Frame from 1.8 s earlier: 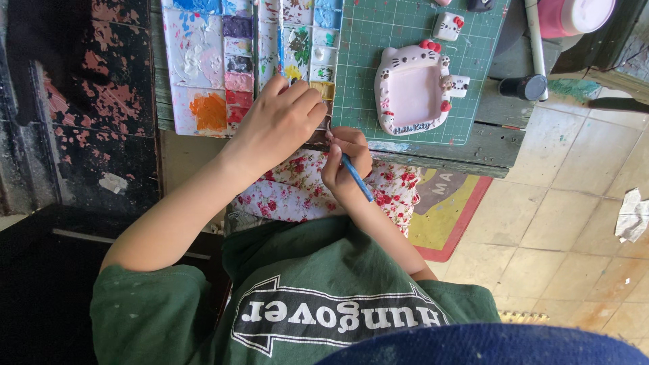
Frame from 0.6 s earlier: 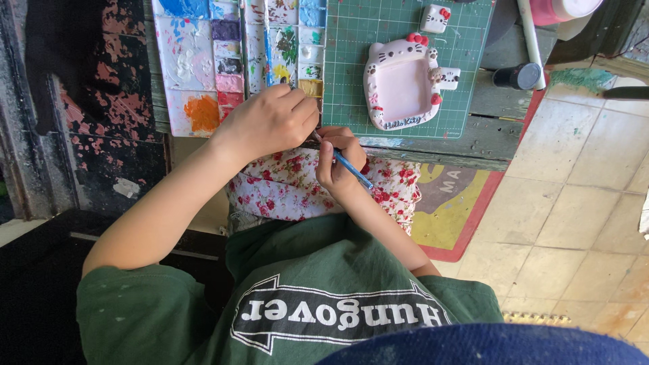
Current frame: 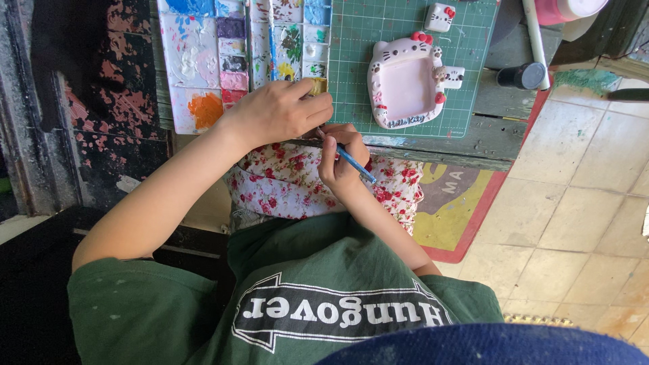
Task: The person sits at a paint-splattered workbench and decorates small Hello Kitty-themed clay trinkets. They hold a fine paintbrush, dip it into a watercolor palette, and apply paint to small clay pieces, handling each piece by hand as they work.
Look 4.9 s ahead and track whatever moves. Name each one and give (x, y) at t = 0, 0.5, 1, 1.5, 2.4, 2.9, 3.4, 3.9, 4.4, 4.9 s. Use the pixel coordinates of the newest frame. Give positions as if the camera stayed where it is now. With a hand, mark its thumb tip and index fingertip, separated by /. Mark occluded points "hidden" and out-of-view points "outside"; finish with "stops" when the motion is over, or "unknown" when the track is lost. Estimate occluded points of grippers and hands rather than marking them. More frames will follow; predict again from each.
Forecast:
blue fine paintbrush: (349, 158) (352, 152) (352, 157) (352, 158) (356, 165) (373, 138) (364, 115) (349, 104) (329, 103) (366, 115)
left hand: (313, 108)/(311, 108) (327, 108)/(320, 101) (328, 94)/(323, 88) (313, 118)/(315, 111) (287, 143)/(287, 139) (295, 174)/(292, 165) (306, 155)/(301, 138) (306, 143)/(305, 137) stops
right hand: (330, 130)/(332, 134) (334, 126)/(334, 131) (332, 130)/(331, 130) (332, 131)/(332, 130) (340, 138)/(338, 137) (355, 122)/(355, 123) (336, 107)/(344, 116) (318, 109)/(332, 109) (309, 115)/(323, 105) (342, 110)/(346, 115)

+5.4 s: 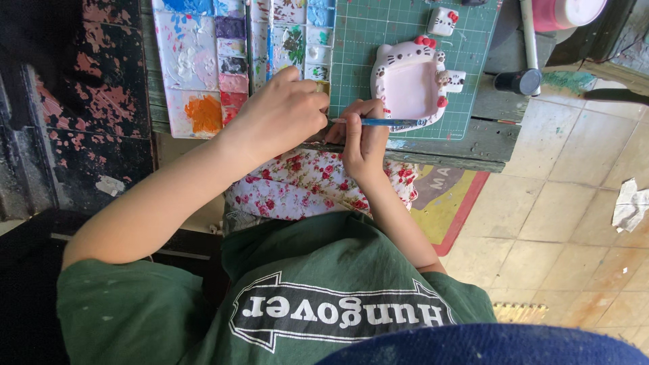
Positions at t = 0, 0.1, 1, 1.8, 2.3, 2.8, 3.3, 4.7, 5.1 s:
right hand: (353, 111)/(352, 117) (352, 110)/(351, 116) (358, 112)/(354, 114) (363, 111)/(361, 111) stops

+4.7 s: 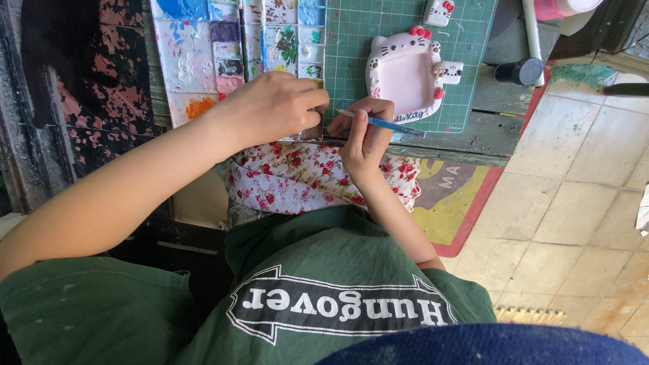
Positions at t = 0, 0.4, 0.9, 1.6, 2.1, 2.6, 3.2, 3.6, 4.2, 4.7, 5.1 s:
blue fine paintbrush: (380, 123) (379, 122) (380, 122) (349, 138) (335, 134) (347, 137) (355, 137) stops
left hand: (305, 116)/(302, 119) (311, 123)/(310, 121) (310, 124)/(311, 113) (316, 122)/(315, 112) (313, 121)/(317, 109) (314, 126)/(315, 108) (319, 120)/(312, 115) (317, 113)/(308, 109) (315, 125)/(312, 112) (315, 122)/(314, 119) (313, 116)/(312, 112)
right hand: (361, 105)/(360, 106) (359, 103)/(359, 104) (359, 105)/(359, 105) (320, 129)/(347, 129) (321, 124)/(339, 120) (326, 122)/(347, 125) (327, 120)/(352, 125) stops

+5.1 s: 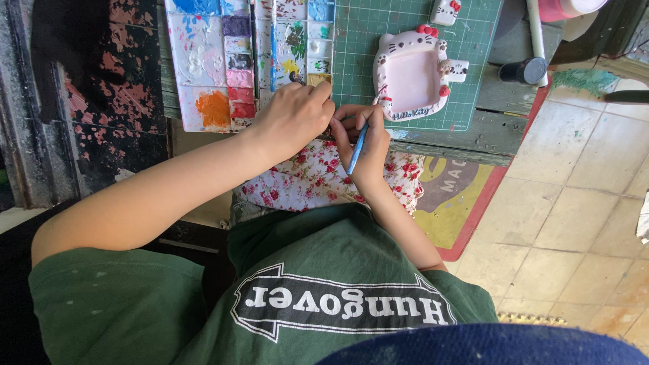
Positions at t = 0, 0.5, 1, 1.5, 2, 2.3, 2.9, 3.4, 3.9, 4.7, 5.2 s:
blue fine paintbrush: (362, 135) (363, 134) (363, 134) (362, 134) (363, 135) (364, 134) (364, 133) (362, 133) (360, 132) (359, 148) (340, 140)
left hand: (318, 113)/(317, 109) (322, 117)/(322, 86) (319, 112)/(321, 88) (316, 116)/(318, 90) (318, 109)/(319, 89) (317, 110)/(316, 100) (323, 121)/(318, 117) (323, 124)/(317, 120) (325, 118)/(319, 116) (309, 169)/(293, 166) (315, 157)/(310, 137)
right hand: (334, 119)/(359, 123) (334, 119)/(360, 123) (333, 119)/(359, 124) (334, 119)/(360, 123) (334, 119)/(360, 124) (335, 118)/(362, 123) (336, 117)/(362, 121) (341, 118)/(360, 122) (327, 126)/(358, 122) (338, 125)/(359, 135) (337, 132)/(328, 122)

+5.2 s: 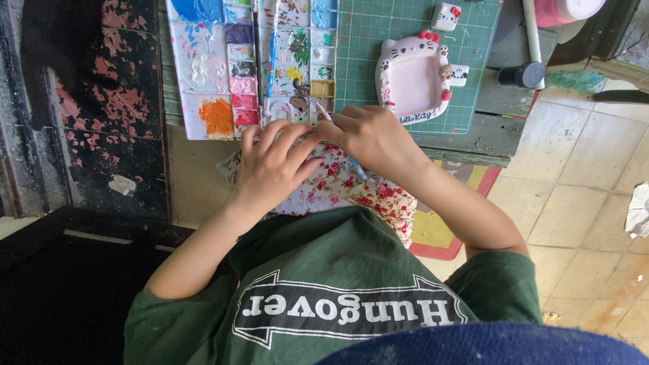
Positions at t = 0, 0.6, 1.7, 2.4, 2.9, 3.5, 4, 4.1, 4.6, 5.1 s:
blue fine paintbrush: (343, 144) (326, 155) (327, 143) (337, 136) (343, 126) (370, 168) (362, 162) (359, 161) (352, 163) (360, 163)
white paint palette: (257, 64) (270, 67) (274, 75) (274, 75) (269, 74) (266, 74) stops
left hand: (317, 162)/(312, 141) (308, 164)/(306, 152) (302, 166)/(300, 160) (317, 154)/(310, 141) (322, 147)/(312, 136) (321, 137)/(316, 129) (324, 144)/(324, 136) (326, 141)/(324, 135) (326, 136)/(321, 131) (307, 167)/(300, 171)
right hand: (340, 137)/(330, 127) (320, 147)/(305, 146) (321, 152)/(317, 138) (318, 150)/(328, 133) (319, 142)/(338, 124) (343, 161)/(368, 159) (339, 154)/(356, 152) (337, 153)/(353, 148) (332, 159)/(348, 154) (336, 160)/(356, 157)

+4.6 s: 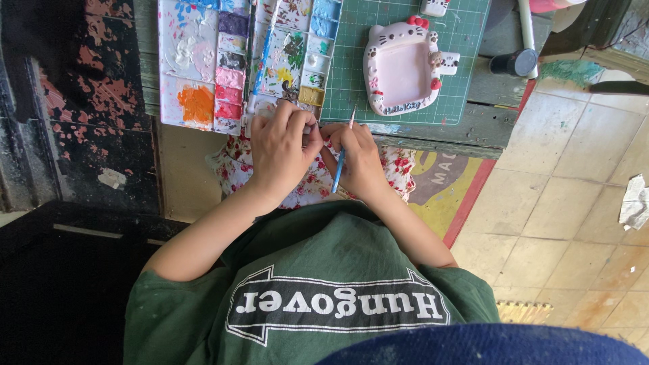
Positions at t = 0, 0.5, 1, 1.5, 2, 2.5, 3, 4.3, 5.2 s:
blue fine paintbrush: (342, 155) (350, 155) (363, 159) (354, 153) (340, 154) (340, 154) (342, 154) (365, 155) (352, 126)
left hand: (315, 127)/(309, 123) (295, 159)/(288, 164) (300, 184)/(303, 176) (297, 136)/(307, 132) (311, 128)/(309, 115) (312, 125)/(310, 111) (307, 127)/(310, 107) (305, 146)/(293, 115) (302, 147)/(298, 117)
right hand: (321, 151)/(338, 146) (326, 153)/(345, 149) (336, 154)/(359, 153) (324, 151)/(348, 141) (305, 150)/(337, 143) (306, 148)/(338, 143) (307, 148)/(339, 143) (340, 140)/(343, 137) (330, 129)/(336, 127)

